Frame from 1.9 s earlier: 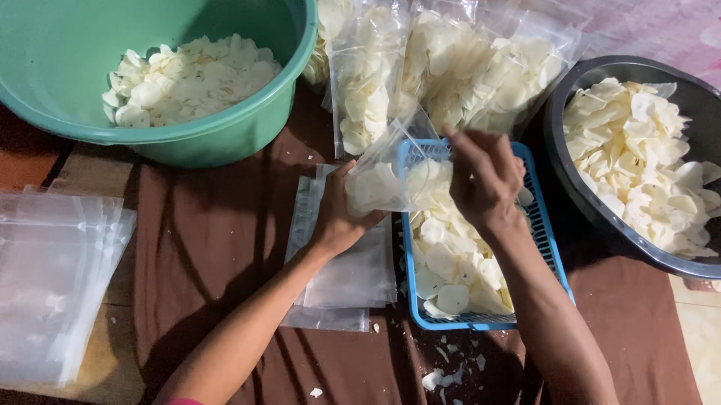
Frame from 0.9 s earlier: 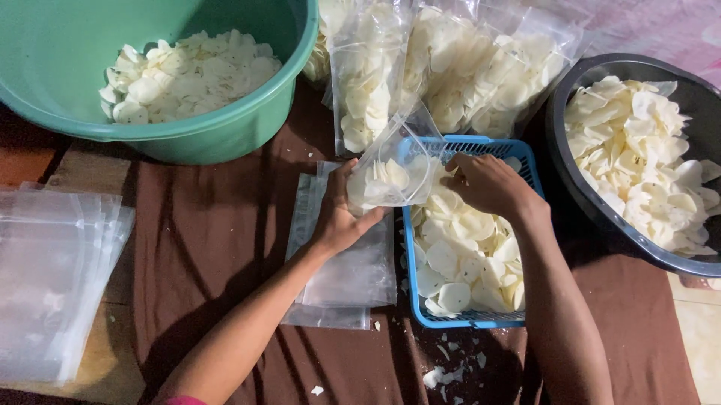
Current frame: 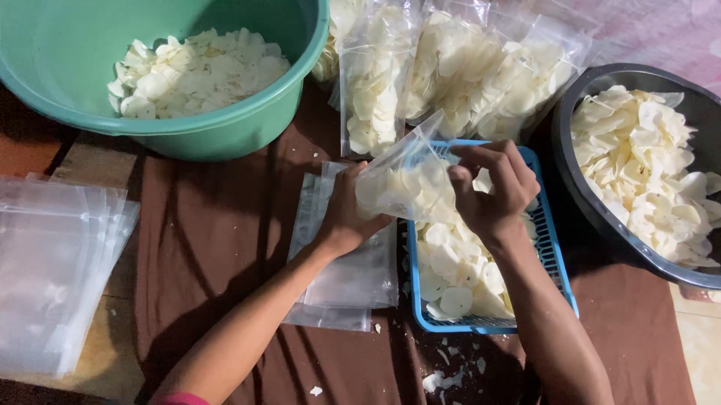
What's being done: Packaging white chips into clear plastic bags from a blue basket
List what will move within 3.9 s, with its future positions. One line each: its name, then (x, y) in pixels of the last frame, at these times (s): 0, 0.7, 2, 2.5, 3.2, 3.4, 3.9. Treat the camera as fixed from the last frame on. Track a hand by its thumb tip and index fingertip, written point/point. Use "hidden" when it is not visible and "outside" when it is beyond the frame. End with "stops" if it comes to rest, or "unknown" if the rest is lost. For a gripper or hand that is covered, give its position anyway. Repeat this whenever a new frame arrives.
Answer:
clear plastic zip bag with chips: (400, 175) (396, 167) (397, 166) (397, 167) (396, 170) (384, 181) (388, 167)
right hand: (443, 158)/(453, 148) (435, 182)/(445, 186) (463, 171)/(478, 167) (484, 165)/(460, 157) (479, 142)/(448, 130) (502, 125)/(478, 105) (437, 301)/(425, 221)

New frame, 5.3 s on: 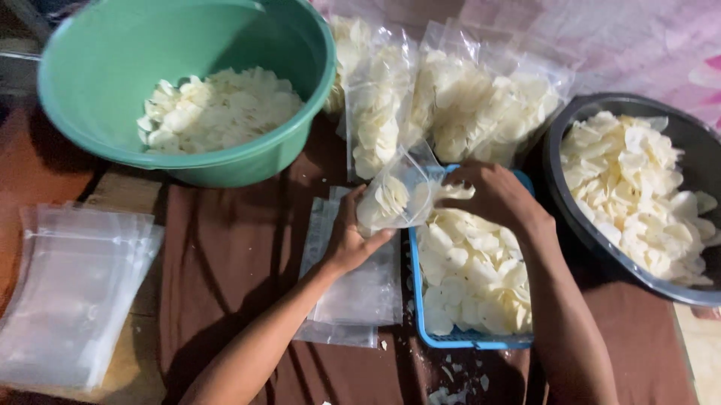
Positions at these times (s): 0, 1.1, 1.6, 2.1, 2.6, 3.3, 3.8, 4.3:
clear plastic zip bag with chips: (399, 192) (398, 195) (402, 194) (402, 196) (383, 206) (402, 193) stops
right hand: (445, 205)/(448, 185) (476, 150)/(457, 148) (444, 197)/(457, 197) (493, 172)/(491, 181) (462, 175)/(468, 176) (469, 149)/(479, 144) (460, 174)/(461, 174) (489, 177)/(458, 178)

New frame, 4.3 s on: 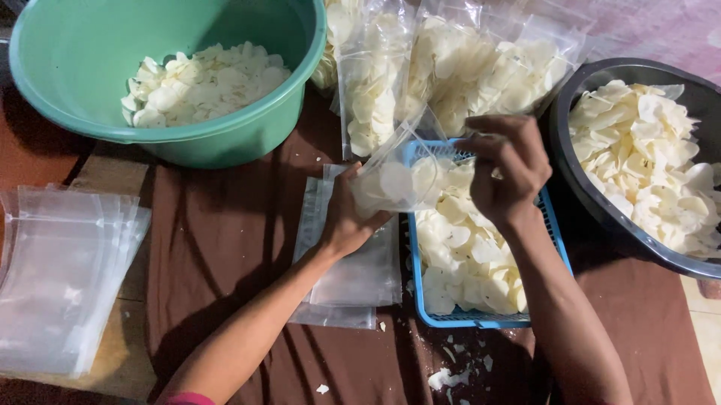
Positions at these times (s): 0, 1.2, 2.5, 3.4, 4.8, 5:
right hand: (490, 144)/(456, 145) (474, 151)/(440, 151) (459, 143)/(426, 149) (451, 195)/(453, 195) (478, 173)/(465, 142) (464, 126)/(465, 131)

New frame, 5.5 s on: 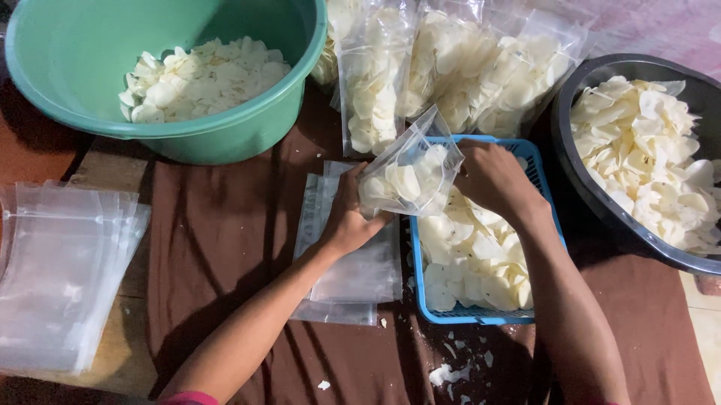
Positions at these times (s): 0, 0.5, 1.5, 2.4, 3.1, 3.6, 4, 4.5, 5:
right hand: (460, 177)/(473, 177) (473, 140)/(480, 173) (482, 113)/(478, 107) (480, 118)/(465, 114) (455, 171)/(460, 183) (458, 172)/(465, 177) (478, 130)/(475, 105) (500, 124)/(489, 121) (465, 188)/(470, 170)

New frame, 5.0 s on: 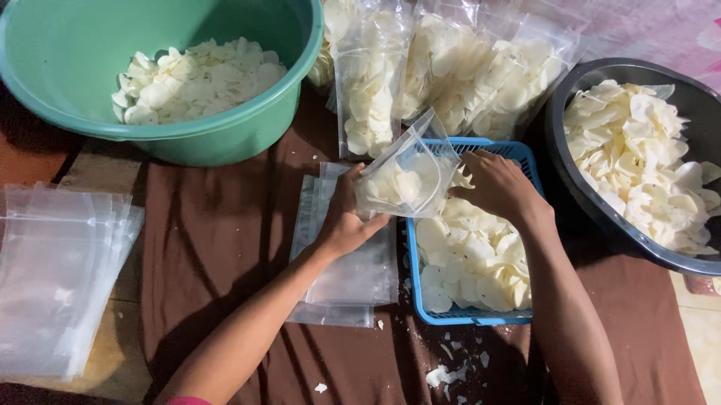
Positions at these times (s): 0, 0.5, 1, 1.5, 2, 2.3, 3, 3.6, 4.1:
clear plastic zip bag with chips: (406, 173) (405, 176) (405, 173) (406, 173) (403, 177) (397, 190) (403, 167) stops
round white chip: (461, 178) (489, 140) hidden hidden hidden hidden hidden hidden hidden
right hand: (459, 190)/(464, 172) (503, 156)/(500, 106) (460, 140)/(454, 126) (453, 176)/(452, 143) (458, 159)/(451, 113) (502, 129)/(483, 104) (427, 216)/(442, 204) (477, 122)/(475, 121) (486, 139)/(457, 135)

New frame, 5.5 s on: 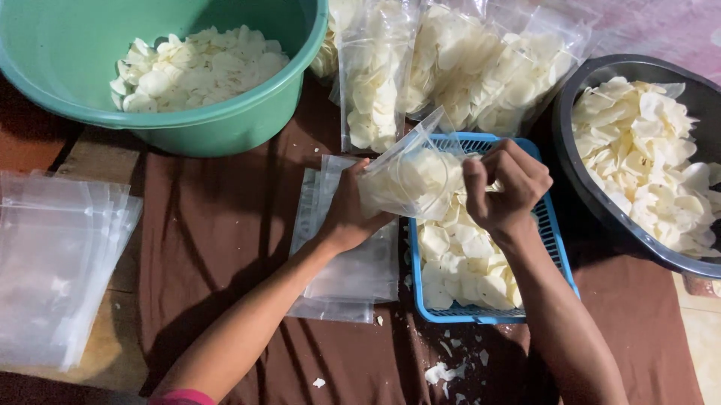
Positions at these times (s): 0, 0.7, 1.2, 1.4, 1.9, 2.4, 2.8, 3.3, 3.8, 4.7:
clear plastic zip bag with chips: (411, 173) (413, 169) (411, 170) (410, 172) (413, 170) (412, 169) (410, 170) (400, 199) (410, 167) (408, 171)
round white chip: hidden hidden (469, 144) (454, 146) hidden hidden hidden hidden hidden hidden
right hand: (470, 155)/(487, 188) (458, 187)/(459, 174) (482, 141)/(481, 154) (468, 142)/(471, 142) (477, 145)/(464, 134) (456, 182)/(453, 168) (515, 137)/(515, 149) (507, 136)/(495, 148) (430, 171)/(441, 170) (478, 149)/(474, 161)

